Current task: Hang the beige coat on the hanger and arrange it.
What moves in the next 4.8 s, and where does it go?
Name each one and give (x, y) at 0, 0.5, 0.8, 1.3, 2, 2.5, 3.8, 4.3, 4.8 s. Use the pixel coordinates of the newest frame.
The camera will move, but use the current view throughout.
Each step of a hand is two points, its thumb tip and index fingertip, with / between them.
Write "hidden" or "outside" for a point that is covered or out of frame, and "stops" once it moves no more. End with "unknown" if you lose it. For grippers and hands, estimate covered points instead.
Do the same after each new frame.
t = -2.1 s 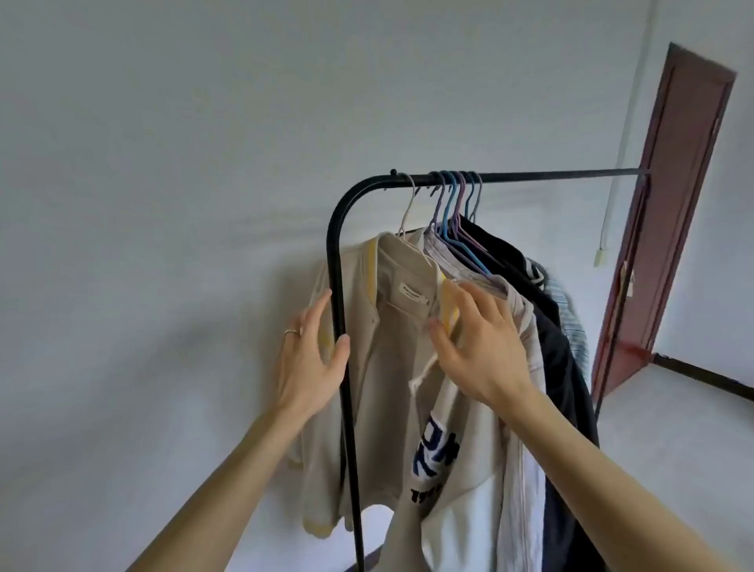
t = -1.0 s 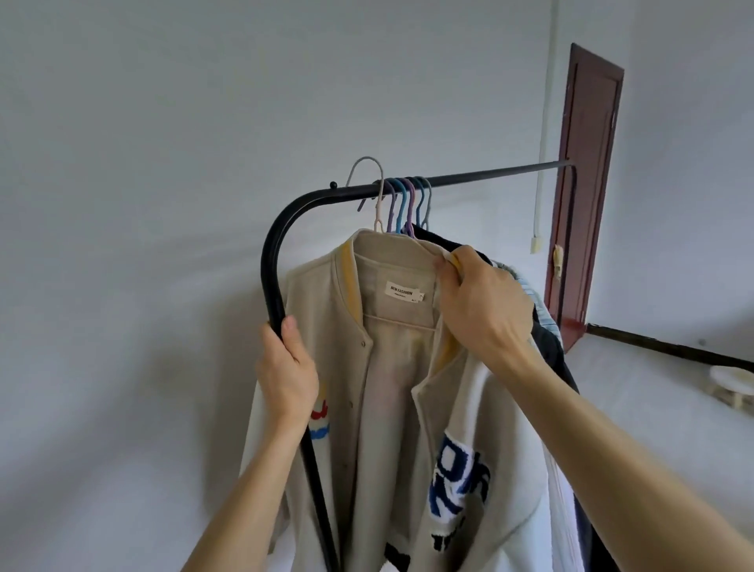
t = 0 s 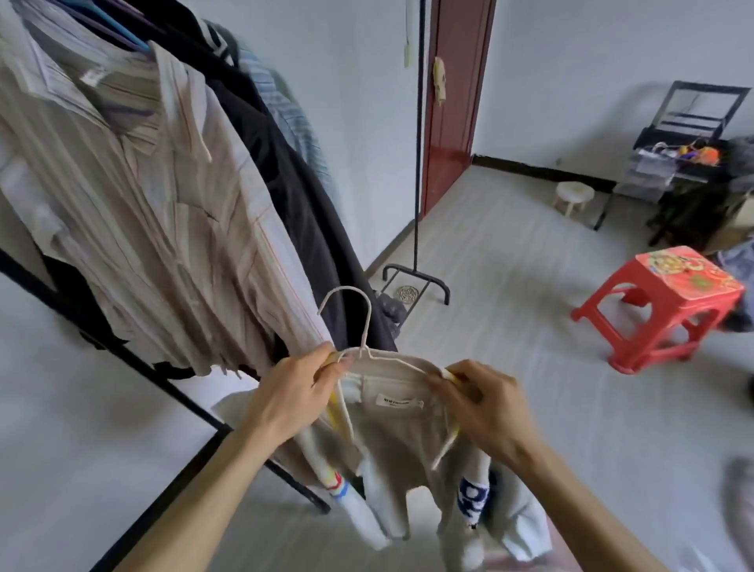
beige coat on a pale hanger: (401, 454) (400, 487) (391, 443) (392, 406) (420, 424) (411, 409) (410, 412) (420, 407) (421, 446)
left hand: (346, 358)/(327, 376) (399, 402)/(397, 391) (382, 350)/(401, 319) (418, 331)/(437, 309) (406, 315)/(422, 297) (389, 322)/(406, 322) (406, 338)/(407, 333) (416, 323)/(409, 327) (393, 365)/(390, 373)
right hand: (433, 380)/(441, 381) (491, 395)/(491, 412) (470, 357)/(469, 379) (453, 344)/(451, 364) (498, 319)/(505, 354) (501, 334)/(500, 364) (440, 325)/(430, 323) (492, 340)/(488, 343) (484, 366)/(494, 386)

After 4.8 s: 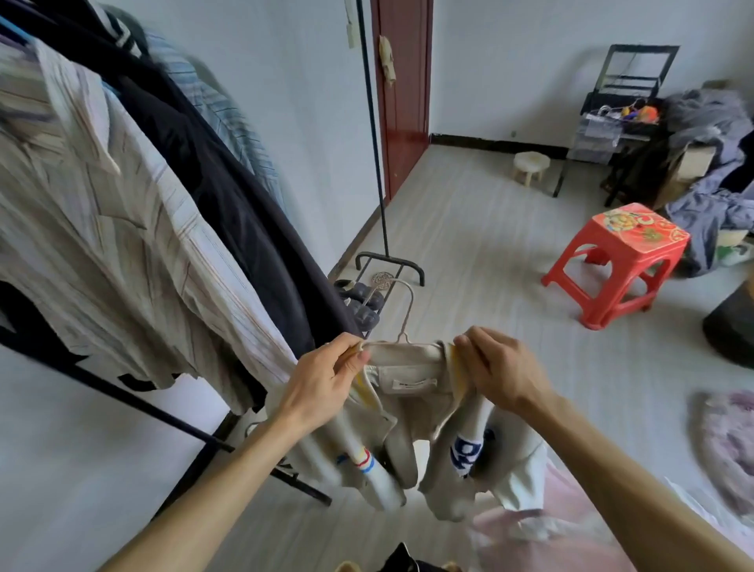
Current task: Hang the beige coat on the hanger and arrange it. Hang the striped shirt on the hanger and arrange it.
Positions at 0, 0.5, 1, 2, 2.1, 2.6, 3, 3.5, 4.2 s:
beige coat on a pale hanger: (406, 425) (347, 475) (206, 399) outside outside outside outside (32, 197) (264, 233)
striped shirt on a purple hanger: (124, 242) (124, 242) (124, 242) (124, 242) (124, 242) (13, 122) (66, 114) (133, 137) (280, 126)
left hand: (368, 350)/(366, 359) (257, 394)/(260, 404) (57, 253)/(44, 226) outside outside outside outside outside outside/(179, 23)
right hand: (457, 339)/(469, 357) (366, 375)/(397, 383) (140, 304)/(170, 278) outside outside outside (11, 36)/(11, 40) (132, 11)/(128, 22) (267, 21)/(255, 28)

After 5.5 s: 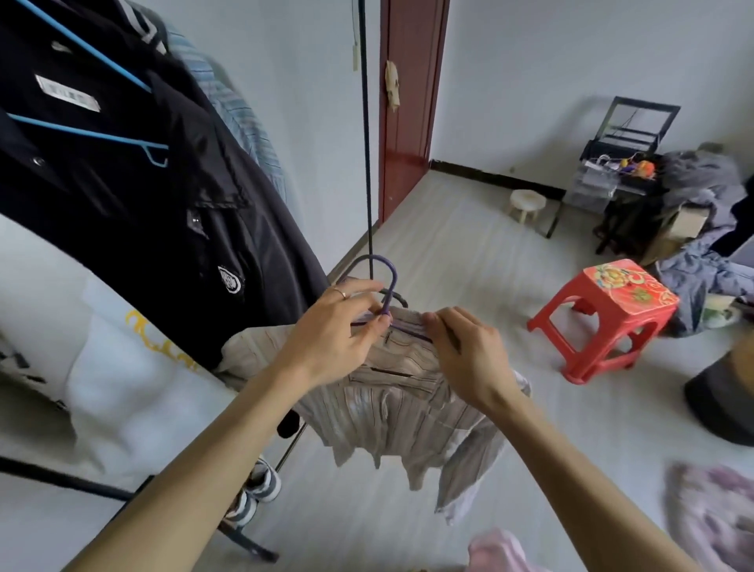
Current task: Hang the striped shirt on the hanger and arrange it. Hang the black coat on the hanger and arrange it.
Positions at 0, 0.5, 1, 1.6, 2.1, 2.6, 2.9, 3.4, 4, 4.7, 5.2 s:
striped shirt on a purple hanger: (389, 407) (391, 396) (381, 405) (391, 412) (346, 387) (131, 280) (24, 245) (7, 268) (91, 316) stops
black coat on a blue hanger: (153, 212) (153, 212) (153, 212) (153, 212) (153, 212) (153, 212) (153, 212) (153, 212) (3, 183) (153, 210) (401, 344)
left hand: (387, 318)/(385, 321) (407, 298)/(403, 294) (406, 303)/(396, 315) (384, 321)/(381, 324) (249, 277)/(256, 273) outside outside outside outside outside (319, 190)/(288, 204)
right hand: (428, 314)/(430, 335) (466, 322)/(471, 345) (455, 315)/(452, 318) (453, 331)/(442, 336) (335, 315)/(363, 327) outside outside outside (17, 69)/(61, 105) (190, 76)/(233, 113) (466, 246)/(477, 253)

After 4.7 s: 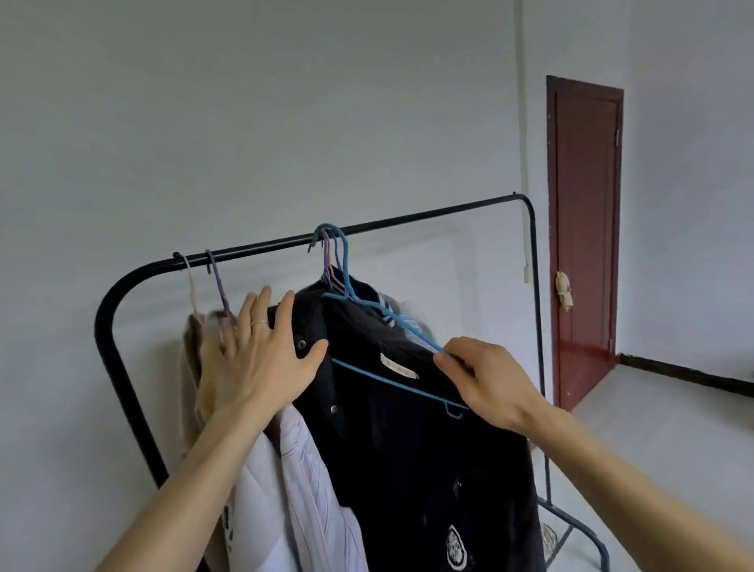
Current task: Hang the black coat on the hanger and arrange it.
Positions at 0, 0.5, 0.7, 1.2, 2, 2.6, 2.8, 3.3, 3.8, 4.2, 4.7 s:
striped shirt on a purple hanger: (309, 484) (309, 484) (309, 484) (309, 484) (309, 484) (309, 484) (309, 484) (309, 484) (309, 484) (309, 484) (271, 427)
black coat on a blue hanger: (424, 454) outside outside outside outside outside outside outside (497, 566) (375, 419) (328, 411)
left hand: (325, 337)/(289, 287) (519, 433)/(490, 439) (537, 490)/(515, 500) outside outside (567, 561)/(540, 570) (553, 548)/(525, 555) (490, 540)/(458, 528) (294, 427)/(292, 398) (274, 362)/(258, 325) (266, 374)/(262, 338)
right hand: (440, 355)/(462, 376) (693, 521)/(713, 533) outside outside (708, 556)/outside outside outside/(677, 546) outside (417, 434)/(416, 455) (316, 286)/(321, 305) (286, 357)/(298, 350)

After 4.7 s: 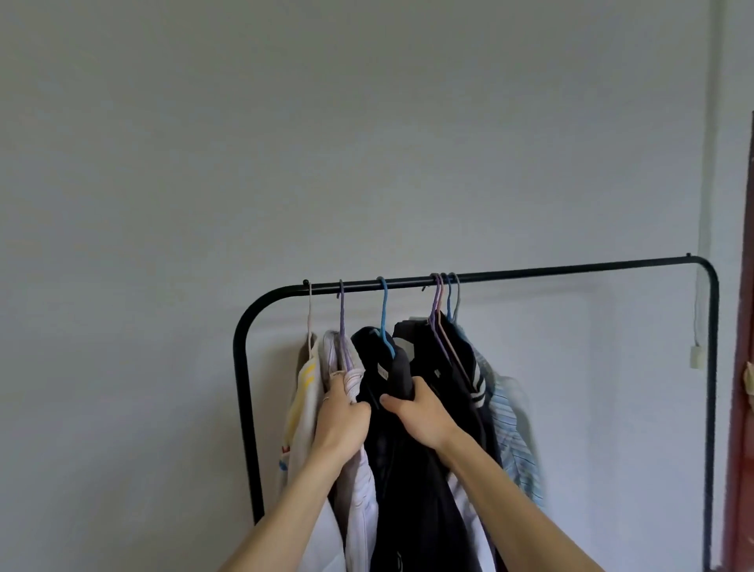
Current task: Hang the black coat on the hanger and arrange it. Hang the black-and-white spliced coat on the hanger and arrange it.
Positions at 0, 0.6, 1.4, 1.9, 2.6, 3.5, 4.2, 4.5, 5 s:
striped shirt on a purple hanger: (353, 460) (365, 475) (364, 486) (364, 486) (364, 486) hidden hidden hidden hidden
black coat on a blue hanger: (412, 472) (445, 484) (446, 466) (431, 477) outside stops
black-and-white jacket on a purple hanger: (454, 436) (454, 436) (489, 457) (480, 464) (515, 479) outside outside outside outside
left hand: (358, 411)/(362, 372) (373, 389)/(356, 345) (416, 377)/(408, 347) (414, 378)/(408, 356) (416, 394)/(413, 369) outside outside outside outside
right hand: (380, 399)/(393, 394) (394, 405)/(387, 397) (485, 408)/(483, 396) (456, 375)/(464, 389) (566, 403)/(601, 435) outside outside outside outside

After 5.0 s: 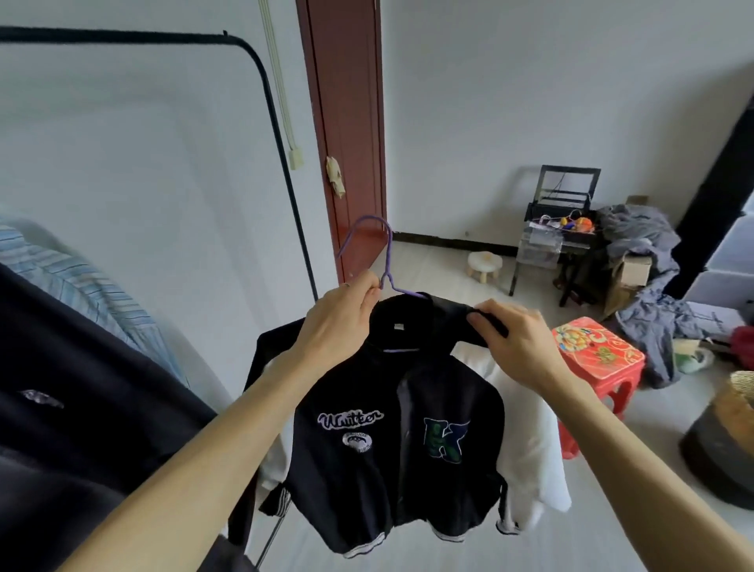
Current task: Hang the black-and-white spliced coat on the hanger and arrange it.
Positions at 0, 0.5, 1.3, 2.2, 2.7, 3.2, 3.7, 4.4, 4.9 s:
black-and-white jacket on a purple hanger: (401, 419) (409, 354) (370, 368) (383, 362) (386, 357) (363, 360) (367, 356) (363, 387) (361, 393)
left hand: (373, 287)/(372, 298) (396, 221)/(394, 231) (342, 232)/(343, 240) (316, 227)/(323, 234) (336, 229)/(335, 240) (323, 217)/(321, 229) (313, 235)/(317, 239) (283, 269)/(288, 276) (279, 275)/(283, 280)
right hand: (475, 318)/(474, 321) (496, 263)/(503, 265) (424, 253)/(423, 254) (428, 230)/(415, 228) (430, 232)/(419, 233) (398, 232)/(395, 237) (389, 224)/(383, 227) (417, 257)/(417, 265) (393, 261)/(389, 266)

